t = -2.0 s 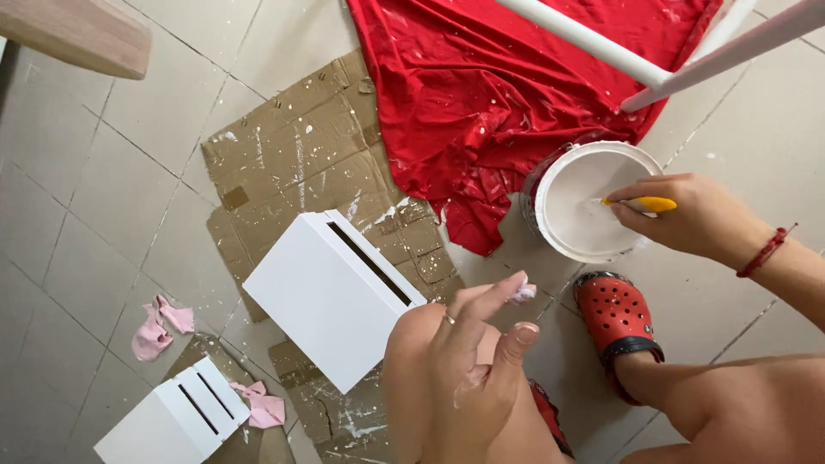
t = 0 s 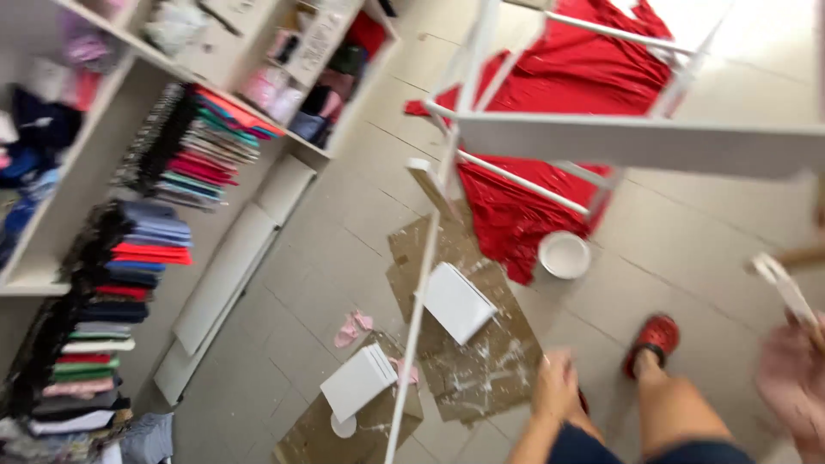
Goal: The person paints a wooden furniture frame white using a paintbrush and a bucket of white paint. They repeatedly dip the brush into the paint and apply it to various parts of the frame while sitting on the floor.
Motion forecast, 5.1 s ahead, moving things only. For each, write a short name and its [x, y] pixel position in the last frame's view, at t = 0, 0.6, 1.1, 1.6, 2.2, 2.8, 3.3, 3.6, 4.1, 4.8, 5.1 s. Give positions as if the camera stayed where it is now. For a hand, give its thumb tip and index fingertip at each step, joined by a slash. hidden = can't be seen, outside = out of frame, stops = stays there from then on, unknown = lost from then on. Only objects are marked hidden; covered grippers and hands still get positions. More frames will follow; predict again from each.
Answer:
paintbrush with yellow handle: [799, 307] outside outside [762, 191] [757, 200] [744, 191] [739, 197] [749, 216] [751, 209] [747, 193] [749, 197]
left hand: [569, 367]/[573, 349] [683, 366]/[680, 349] [788, 320]/[792, 311] outside outside outside outside outside outside outside outside

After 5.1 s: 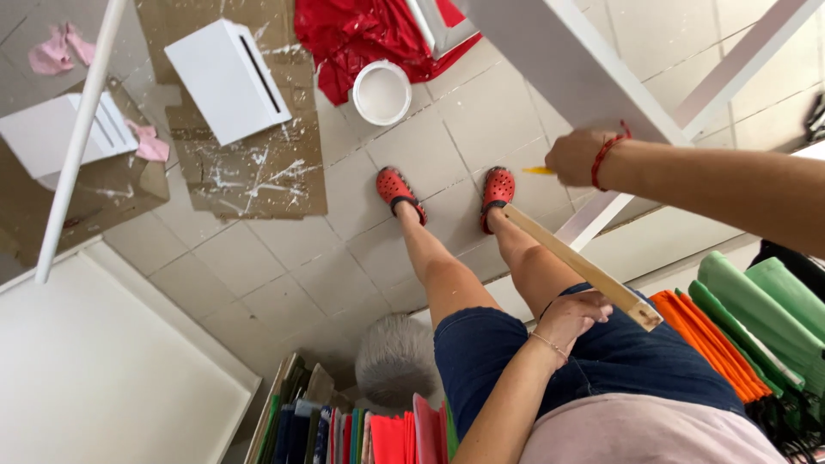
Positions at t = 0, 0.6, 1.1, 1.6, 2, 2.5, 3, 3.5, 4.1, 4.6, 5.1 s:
paintbrush with yellow handle: [554, 171] [555, 169] [550, 174] [564, 165] [595, 172] [767, 223] [743, 215] [732, 214] [687, 258] [694, 264] [675, 287]
left hand: [614, 314]/[612, 299] [605, 307]/[602, 300] [609, 318]/[602, 306] [610, 313]/[603, 300] [606, 317]/[596, 306] [608, 316]/[610, 295] [682, 328]/[678, 321] [627, 318]/[633, 299] [589, 309]/[596, 295] [594, 310]/[602, 291] [577, 306]/[587, 288]
right hand: [557, 179]/[562, 175] [558, 177]/[565, 171] [542, 180]/[557, 174] [571, 172]/[575, 165] [605, 179]/[612, 176] [744, 235]/[768, 203] [733, 233]/[735, 223] [720, 240]/[727, 230] [683, 268]/[677, 251] [688, 271]/[685, 256] [678, 286]/[671, 276]

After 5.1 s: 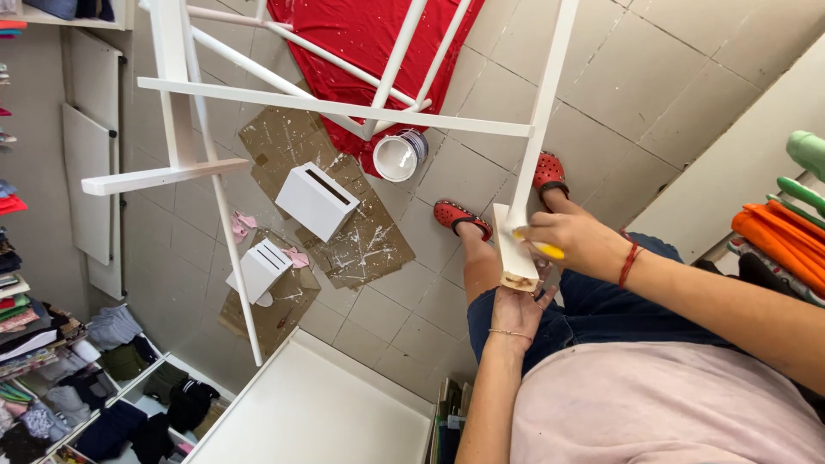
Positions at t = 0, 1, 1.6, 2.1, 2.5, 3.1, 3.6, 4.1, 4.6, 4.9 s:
paintbrush with yellow handle: [531, 240] [616, 63] [586, 54] [569, 83] [607, 16] [596, 36] outside [575, 88] [595, 153] [581, 141]
right hand: [532, 238]/[524, 233] [599, 74]/[597, 65] [580, 66]/[574, 59] [572, 100]/[563, 95] [597, 24]/[595, 12] [581, 55]/[572, 62] outside [560, 94]/[554, 84] [585, 157]/[574, 142] [570, 147]/[561, 131]

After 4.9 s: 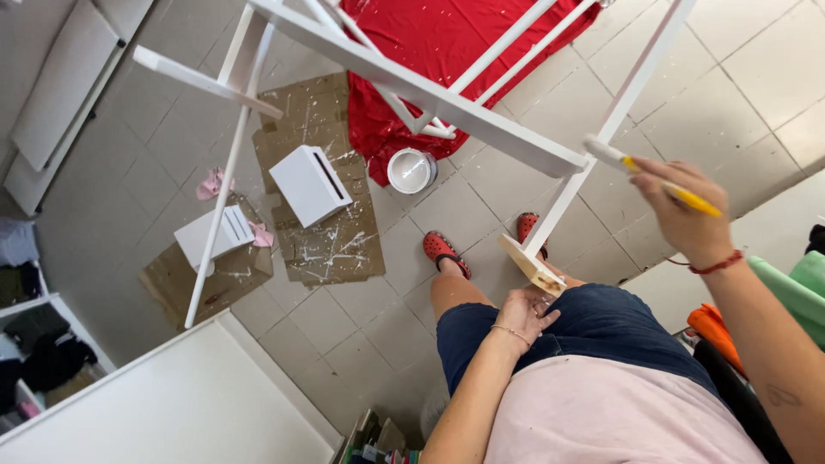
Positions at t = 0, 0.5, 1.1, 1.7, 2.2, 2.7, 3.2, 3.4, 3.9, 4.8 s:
paintbrush with yellow handle: [648, 175] [652, 164] [539, 210] [581, 156] [628, 161] [656, 157] [685, 171] [728, 192] [766, 257] [726, 286]
left hand: [539, 298]/[546, 285] [540, 300]/[546, 283] [548, 297]/[547, 283] [550, 291]/[560, 281] [536, 318]/[580, 301] [567, 310]/[581, 299] [541, 311]/[558, 300] [532, 312]/[551, 299] [548, 299]/[552, 288] [569, 314]/[571, 306]
right hand: [638, 177]/[633, 164] [643, 163]/[634, 168] [546, 214]/[536, 205] [570, 156]/[574, 158] [616, 156]/[618, 158] [651, 155]/[652, 156] [676, 163]/[678, 167] [717, 181]/[712, 189] [766, 241]/[752, 248] [729, 275]/[715, 275]

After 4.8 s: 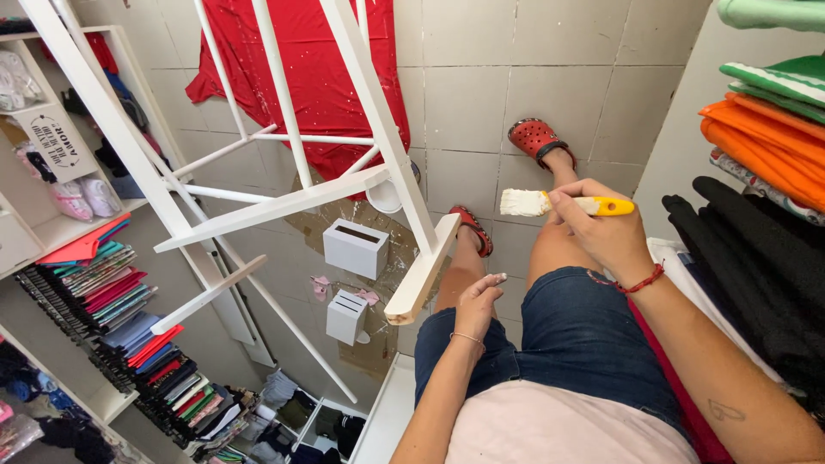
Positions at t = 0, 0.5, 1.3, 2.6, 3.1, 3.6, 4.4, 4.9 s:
paintbrush with yellow handle: [567, 204] [583, 212] [579, 209] [360, 232] [386, 210] [382, 209] [398, 189] [390, 198]
left hand: [503, 291]/[506, 278] [512, 287]/[515, 273] [509, 285]/[513, 271] [415, 301]/[419, 294] [417, 281]/[419, 277] [421, 283]/[425, 278] [434, 279]/[432, 273] [424, 282]/[429, 279]
right hand: [555, 195]/[554, 197] [572, 202]/[569, 203] [565, 201]/[561, 204] [358, 234]/[361, 232] [385, 213]/[387, 211] [380, 211]/[383, 209] [390, 178]/[399, 189] [380, 187]/[391, 196]

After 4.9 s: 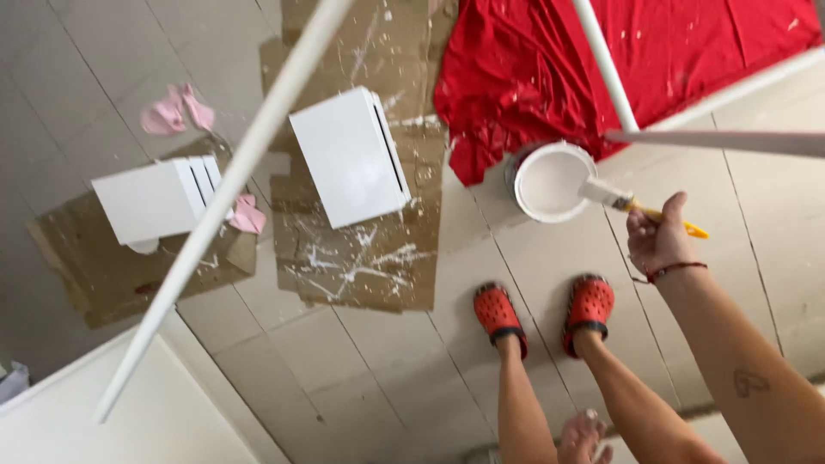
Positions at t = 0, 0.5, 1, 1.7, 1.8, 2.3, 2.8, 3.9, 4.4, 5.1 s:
paintbrush with yellow handle: [641, 210] [650, 214] [806, 297] hidden hidden outside outside outside outside outside
left hand: [587, 384]/[588, 382] [605, 403]/[601, 393] outside outside outside unknown
right hand: [681, 190]/[639, 209] [683, 195]/[655, 211] [820, 274]/outside unknown

